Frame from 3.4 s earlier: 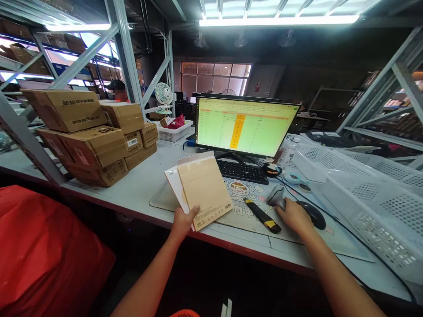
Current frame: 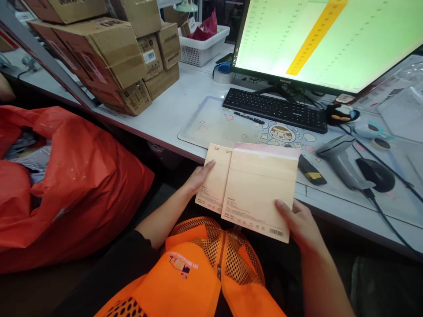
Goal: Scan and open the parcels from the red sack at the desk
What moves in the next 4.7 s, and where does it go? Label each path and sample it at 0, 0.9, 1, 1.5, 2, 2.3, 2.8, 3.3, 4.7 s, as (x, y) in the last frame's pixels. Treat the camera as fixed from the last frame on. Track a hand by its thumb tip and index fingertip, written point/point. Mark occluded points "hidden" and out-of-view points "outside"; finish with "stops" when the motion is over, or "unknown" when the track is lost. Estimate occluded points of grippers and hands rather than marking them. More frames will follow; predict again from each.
beige envelope with torn flap: (260, 191) (318, 228) (318, 227) (318, 226) (318, 224) (293, 210) (265, 218) (257, 227) (323, 236)
beige and white Sbeauty envelope: (215, 179) (187, 188) (184, 189) (176, 185) (232, 191) (238, 187) (250, 169) (256, 176) (282, 211)
right hand: (276, 199)/(271, 196) (325, 238)/(315, 232) (324, 238)/(313, 232) unknown

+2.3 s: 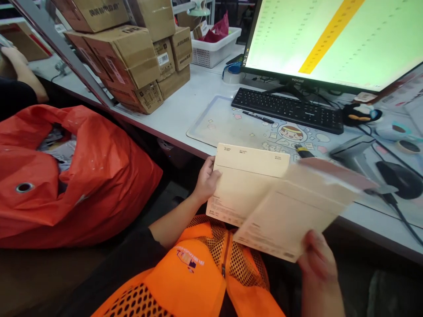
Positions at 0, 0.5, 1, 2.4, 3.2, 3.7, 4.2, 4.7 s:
beige envelope with torn flap: (301, 211) (270, 217) (262, 225) (333, 240) (306, 297) (316, 274) hidden hidden
beige and white Sbeauty envelope: (243, 183) (257, 166) (262, 172) (290, 212) (285, 218) (276, 229) hidden hidden
left hand: (224, 169)/(221, 162) (235, 171)/(228, 170) (229, 162)/(230, 173) (300, 204)/(292, 168) (318, 178)/(294, 188) (327, 197)/(329, 188) (276, 219)/(278, 216) (263, 168)/(261, 170)
right hand: (307, 228)/(300, 226) (285, 232)/(278, 224) (278, 239)/(274, 230) (358, 265)/(333, 248) outside/(317, 292) (356, 305)/(337, 284) unknown

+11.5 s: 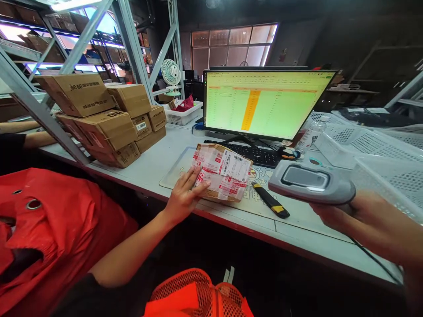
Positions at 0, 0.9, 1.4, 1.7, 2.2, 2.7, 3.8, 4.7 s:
gray barcode scanner: (313, 185) (293, 187) stops
cardboard parcel with red and white tape: (221, 173) (202, 174) (203, 175) (203, 175) (211, 171) (212, 171) (208, 177) (201, 179)
black and yellow utility knife: (270, 200) (270, 200) (270, 200) (270, 200) (266, 187) (255, 181) (242, 190) (241, 210)
left hand: (198, 191)/(210, 183) (191, 186)/(182, 173) (191, 187)/(181, 175) (191, 187)/(182, 175) (194, 153)/(193, 157) (199, 150)/(200, 150) (188, 141)/(190, 145) (193, 159)/(193, 157)
right hand: (315, 204)/(310, 206) (285, 170)/(291, 174) (257, 162)/(259, 166) (252, 159)/(255, 163) (266, 191)/(262, 185) (247, 169)/(244, 158) (234, 177)/(235, 169) (230, 196)/(227, 183)

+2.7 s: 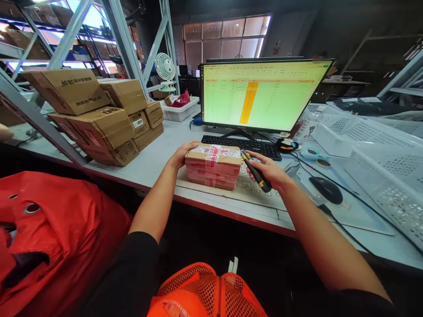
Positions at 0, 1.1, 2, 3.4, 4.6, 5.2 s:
cardboard parcel with red and white tape: (213, 165) (209, 171) (203, 173) (215, 170) (213, 170) (218, 181)
black and yellow utility knife: (256, 173) (243, 183) (243, 201) (250, 199) (254, 167) hidden
left hand: (199, 144)/(200, 144) (188, 135)/(189, 140) (193, 153)/(193, 151) (210, 173)/(203, 163) (209, 179)/(205, 171) (215, 195)/(209, 186)
right hand: (248, 161)/(244, 150) (235, 169)/(236, 161) (234, 187)/(229, 175) (240, 184)/(239, 173) (265, 168)/(261, 173) (230, 168)/(228, 158)

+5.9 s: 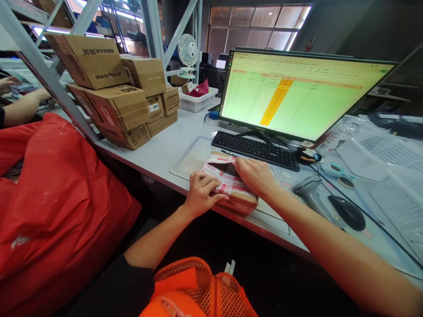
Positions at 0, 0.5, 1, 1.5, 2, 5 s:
cardboard parcel with red and white tape: (231, 183) (239, 180) (240, 186) (239, 185) (233, 188) hidden
left hand: (227, 195)/(220, 186) (228, 187)/(223, 183) (225, 193)/(230, 176) (212, 197)/(214, 200) (242, 175)/(228, 179) unknown
right hand: (235, 163)/(238, 166) (244, 139)/(249, 144) (244, 141)/(248, 147) (246, 141)/(249, 145) (233, 180)/(235, 187) unknown

